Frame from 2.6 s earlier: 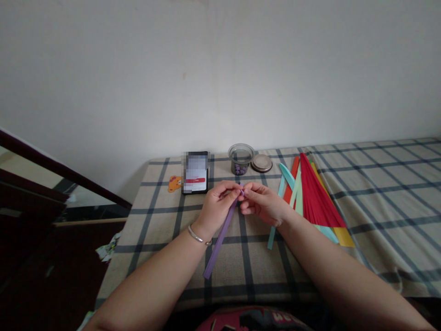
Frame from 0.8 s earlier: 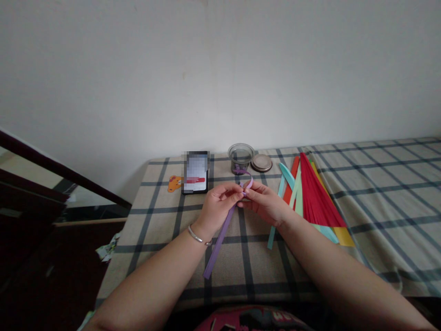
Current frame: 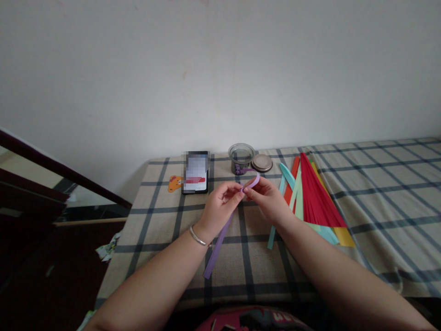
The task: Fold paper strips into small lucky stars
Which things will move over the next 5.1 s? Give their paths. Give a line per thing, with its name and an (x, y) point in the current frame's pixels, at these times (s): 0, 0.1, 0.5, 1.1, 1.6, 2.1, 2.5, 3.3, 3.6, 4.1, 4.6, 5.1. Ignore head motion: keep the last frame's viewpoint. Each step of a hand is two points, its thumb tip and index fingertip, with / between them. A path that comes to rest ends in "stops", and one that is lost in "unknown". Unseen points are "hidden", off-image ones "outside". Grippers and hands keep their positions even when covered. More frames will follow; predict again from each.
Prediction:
right hand: (242, 189)/(245, 189) (243, 189)/(245, 189) (245, 186)/(245, 188) (246, 186)/(246, 188) (245, 188)/(243, 189) (242, 189)/(243, 188) (245, 187)/(244, 189) (246, 189)/(253, 192) (246, 189)/(254, 193) (246, 191)/(253, 195) (244, 194)/(253, 197) (244, 192)/(252, 193)

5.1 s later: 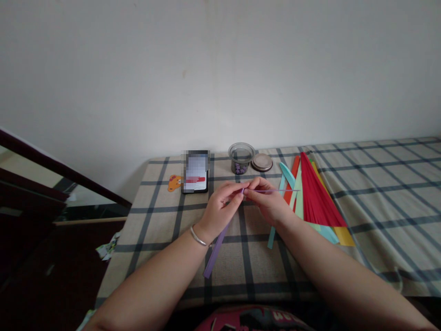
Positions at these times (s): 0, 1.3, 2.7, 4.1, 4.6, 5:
left hand: (243, 194)/(250, 185) (240, 190)/(241, 182) (239, 191)/(242, 184) stops
right hand: (244, 191)/(252, 192) (244, 185)/(246, 188) (241, 189)/(243, 192) stops

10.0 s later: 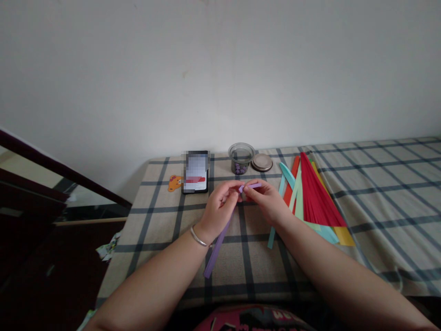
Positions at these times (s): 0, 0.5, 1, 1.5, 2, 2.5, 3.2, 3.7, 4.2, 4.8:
left hand: (239, 192)/(244, 185) (239, 190)/(243, 185) (241, 190)/(247, 185) (243, 193)/(252, 183) (239, 189)/(243, 187) (239, 189)/(241, 188) (242, 189)/(249, 187) (240, 191)/(243, 187) stops

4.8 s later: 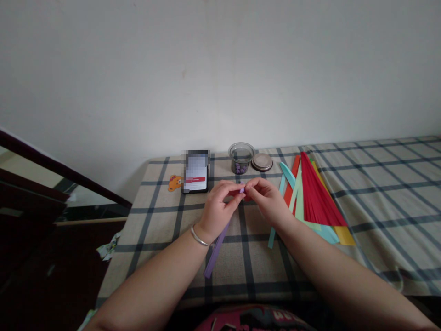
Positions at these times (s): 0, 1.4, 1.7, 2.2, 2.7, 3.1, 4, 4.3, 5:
purple paper strip: (242, 190) (244, 193) (242, 189) (238, 192) (238, 191) (237, 193) (239, 197) (238, 196) (234, 194)
left hand: (243, 195)/(245, 189) (245, 193)/(238, 189) (241, 192)/(237, 188) (236, 195)/(241, 192) (238, 195)/(241, 190) (237, 195)/(239, 195) (234, 199)/(238, 202) (235, 199)/(238, 201) (236, 194)/(238, 197)
right hand: (245, 187)/(247, 191) (247, 192)/(247, 195) (248, 189)/(247, 189) (242, 192)/(242, 193) (243, 193)/(242, 193) (245, 194)/(243, 194) (245, 198)/(245, 201) (245, 196)/(243, 198) (242, 193)/(241, 195)

